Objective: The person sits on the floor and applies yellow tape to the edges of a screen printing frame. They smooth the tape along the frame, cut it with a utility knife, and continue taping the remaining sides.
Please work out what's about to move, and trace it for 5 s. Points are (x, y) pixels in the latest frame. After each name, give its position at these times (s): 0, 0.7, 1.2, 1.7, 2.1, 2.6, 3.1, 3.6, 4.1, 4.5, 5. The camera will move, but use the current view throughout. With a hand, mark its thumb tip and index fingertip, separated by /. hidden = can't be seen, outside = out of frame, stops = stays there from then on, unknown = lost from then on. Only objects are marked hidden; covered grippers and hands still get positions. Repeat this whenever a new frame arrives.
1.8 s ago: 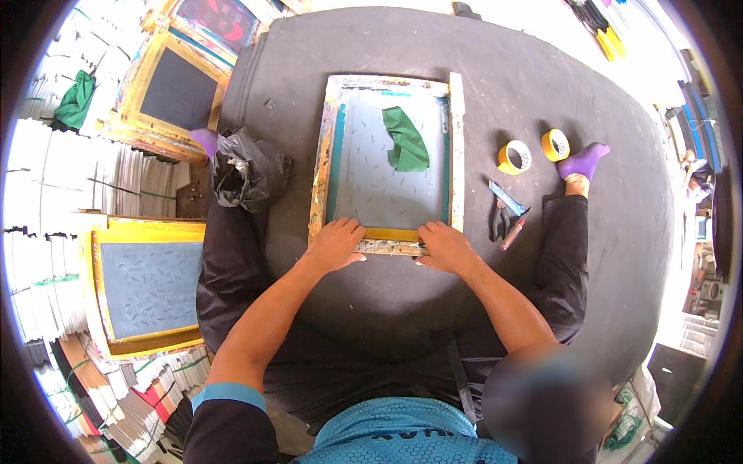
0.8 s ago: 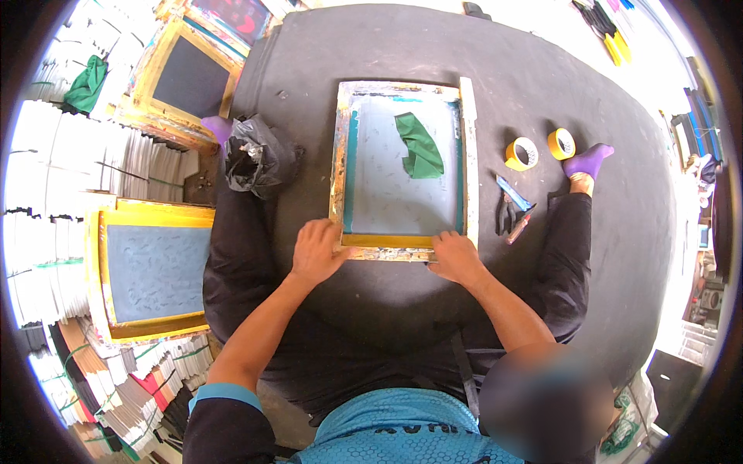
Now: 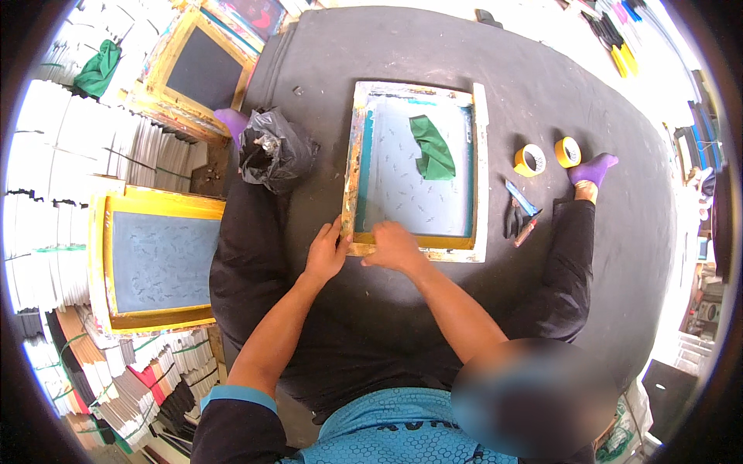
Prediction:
left hand: (350, 237)/(343, 215) (381, 261)/(379, 241) (379, 259)/(375, 242) (369, 256)/(365, 231) (358, 255)/(347, 218) (354, 251)/(348, 218) (362, 254)/(357, 225) (365, 255)/(358, 238) (364, 256)/(351, 224) (360, 254)/(347, 220) (367, 254)/(349, 220)
right hand: (363, 265)/(373, 238) (434, 271)/(445, 246) (457, 271)/(465, 243) (376, 265)/(387, 239) (363, 264)/(369, 240) (354, 262)/(360, 242) (374, 258)/(391, 240) (438, 262)/(455, 244) (422, 264)/(430, 241) (363, 254)/(367, 235) (362, 252)/(368, 236)

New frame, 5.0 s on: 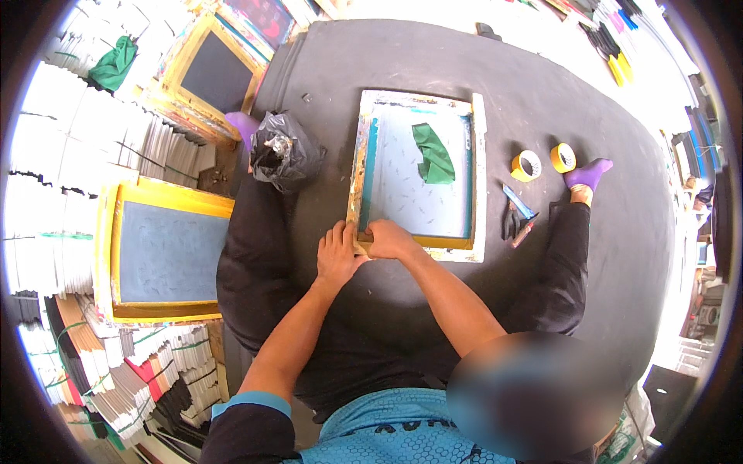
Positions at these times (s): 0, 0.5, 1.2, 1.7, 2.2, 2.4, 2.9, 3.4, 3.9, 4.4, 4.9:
left hand: (370, 256)/(353, 222) (368, 258)/(356, 224) (381, 258)/(372, 235) (375, 258)/(370, 235) (382, 260)/(378, 240) (381, 262)/(376, 243) (381, 292)/(383, 274) (397, 292)/(403, 275) (395, 293)/(397, 276) (364, 285)/(366, 270) (366, 263)/(367, 247)
right hand: (365, 254)/(371, 239) (382, 253)/(384, 239) (398, 247)/(422, 246) (437, 246)/(459, 241) (455, 268)/(462, 245) (457, 266)/(462, 252) (452, 292)/(454, 282) (432, 287)/(429, 280) (422, 295)/(426, 282) (458, 294)/(465, 282) (458, 273)/(462, 257)

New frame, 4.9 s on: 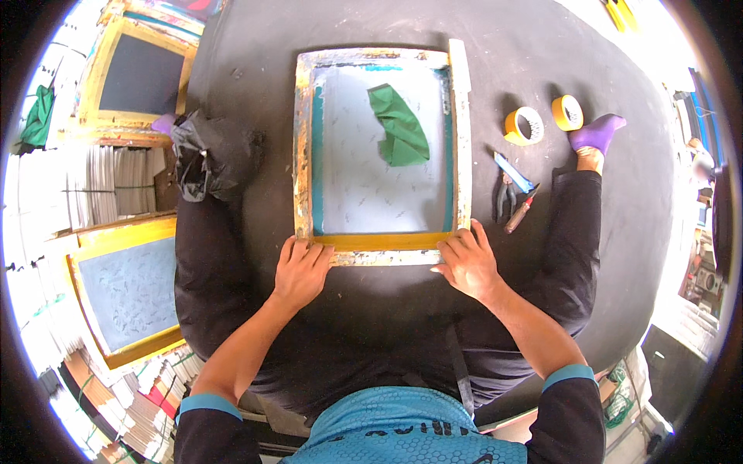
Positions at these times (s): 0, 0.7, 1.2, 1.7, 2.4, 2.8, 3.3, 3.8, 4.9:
yellow tape roll: (524, 126) (520, 121) (517, 136) (455, 245) (425, 261) (414, 256) (413, 254) (413, 258) (482, 253)
left hand: (331, 263)/(329, 245) (400, 273)/(394, 251) (403, 265)/(396, 246) (444, 242)/(434, 206) (411, 256)/(398, 244) (392, 249)/(385, 241) (388, 243)/(380, 234) (388, 242)/(382, 238) (326, 243)/(325, 245)
right hand: (441, 263)/(445, 245) (508, 141)/(508, 121) (514, 142)/(517, 138) (450, 228)/(452, 223) (411, 249)/(411, 217) (406, 268)/(417, 236) (408, 267)/(412, 238) (406, 271)/(410, 244) (457, 260)/(457, 237)

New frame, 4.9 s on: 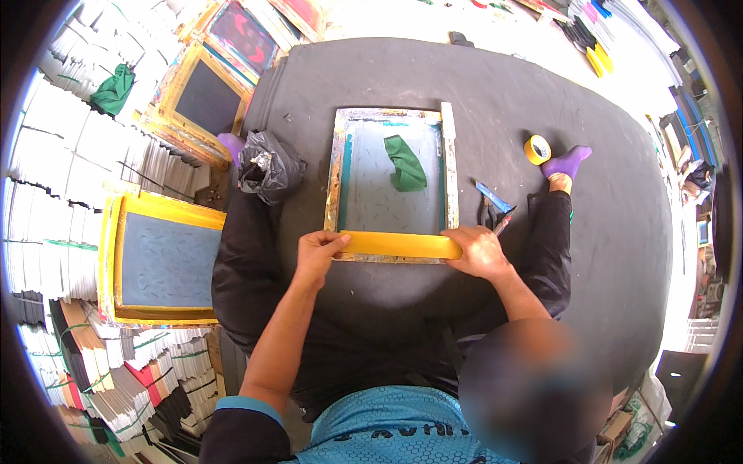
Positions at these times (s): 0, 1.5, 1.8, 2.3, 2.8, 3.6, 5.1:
yellow tape roll: (467, 246) (485, 257) (485, 257) (479, 257) (469, 253) (473, 257) (473, 257)
blue utility knife: (493, 197) (493, 197) (493, 197) (493, 197) (493, 197) (475, 214) (454, 284)
left hand: (348, 237)/(346, 241) (340, 254)/(332, 250) stops
right hand: (448, 257)/(447, 235) (464, 259)/(475, 250) (463, 258)/(477, 252) (459, 259)/(470, 239) (450, 248)/(460, 225) (474, 223)/(480, 212) (454, 297)/(455, 276)

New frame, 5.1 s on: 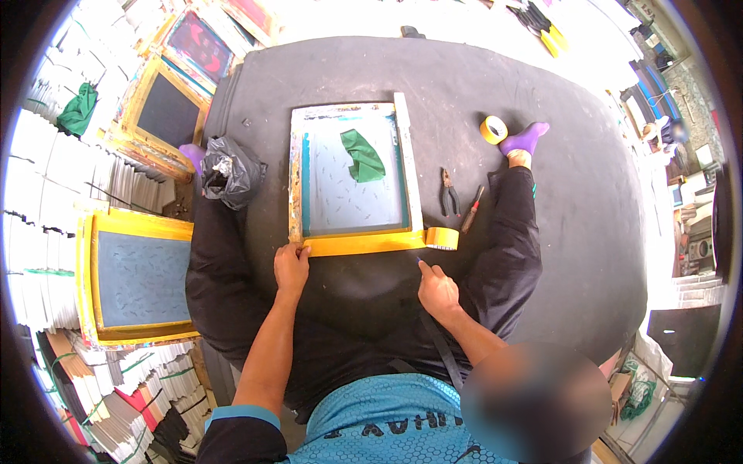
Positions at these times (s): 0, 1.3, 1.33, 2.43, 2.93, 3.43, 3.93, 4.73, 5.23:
yellow tape roll: (442, 239) (466, 168) (465, 166) stops
blue utility knife: (424, 267) (470, 186) (467, 183) (461, 188) stops
strip of yellow tape: (363, 244) (358, 250) (356, 249) (357, 233) (353, 227) (354, 228) (357, 231) (357, 235) (356, 241)
left hand: (308, 249)/(301, 250) (302, 254)/(297, 254) (302, 253)/(296, 253) (302, 233)/(299, 232) (293, 225)/(290, 223) (298, 228)/(295, 227) (301, 235)/(295, 235) (304, 238)/(301, 235) (306, 245)/(305, 245)
right hand: (425, 280)/(423, 259) (457, 183)/(468, 177) (456, 183)/(468, 176) (410, 228)/(410, 223) (411, 223)/(411, 221) (413, 223)/(413, 218) (415, 225)/(424, 223) (414, 232)/(414, 228) (411, 237)/(409, 235)

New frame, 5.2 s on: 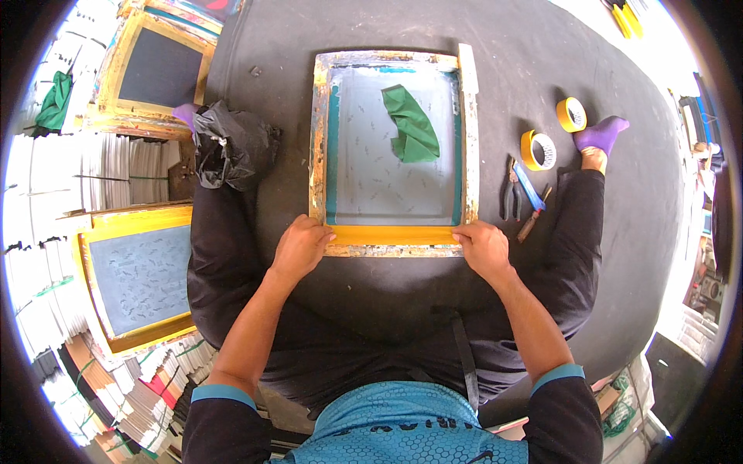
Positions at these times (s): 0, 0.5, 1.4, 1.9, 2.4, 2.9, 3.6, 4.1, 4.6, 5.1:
strip of yellow tape: (394, 234) (394, 236) (393, 235) (394, 236) (402, 240) (411, 239) (400, 236) (400, 237) stops
left hand: (331, 236)/(330, 233) (332, 239)/(330, 237) (331, 238)/(328, 237) (333, 237)/(327, 238) (359, 264)/(358, 233) (359, 257)/(361, 242) (337, 252)/(343, 241) (346, 255)/(346, 241) (345, 254)/(346, 245) (341, 257)/(347, 248)
right hand: (459, 236)/(457, 232) (458, 235)/(457, 232) (457, 238)/(457, 237) (463, 238)/(464, 237) (447, 261)/(448, 234) (464, 244)/(462, 239) (458, 249)/(456, 239) (459, 258)/(459, 243) (463, 248)/(460, 243) (464, 259)/(462, 248)

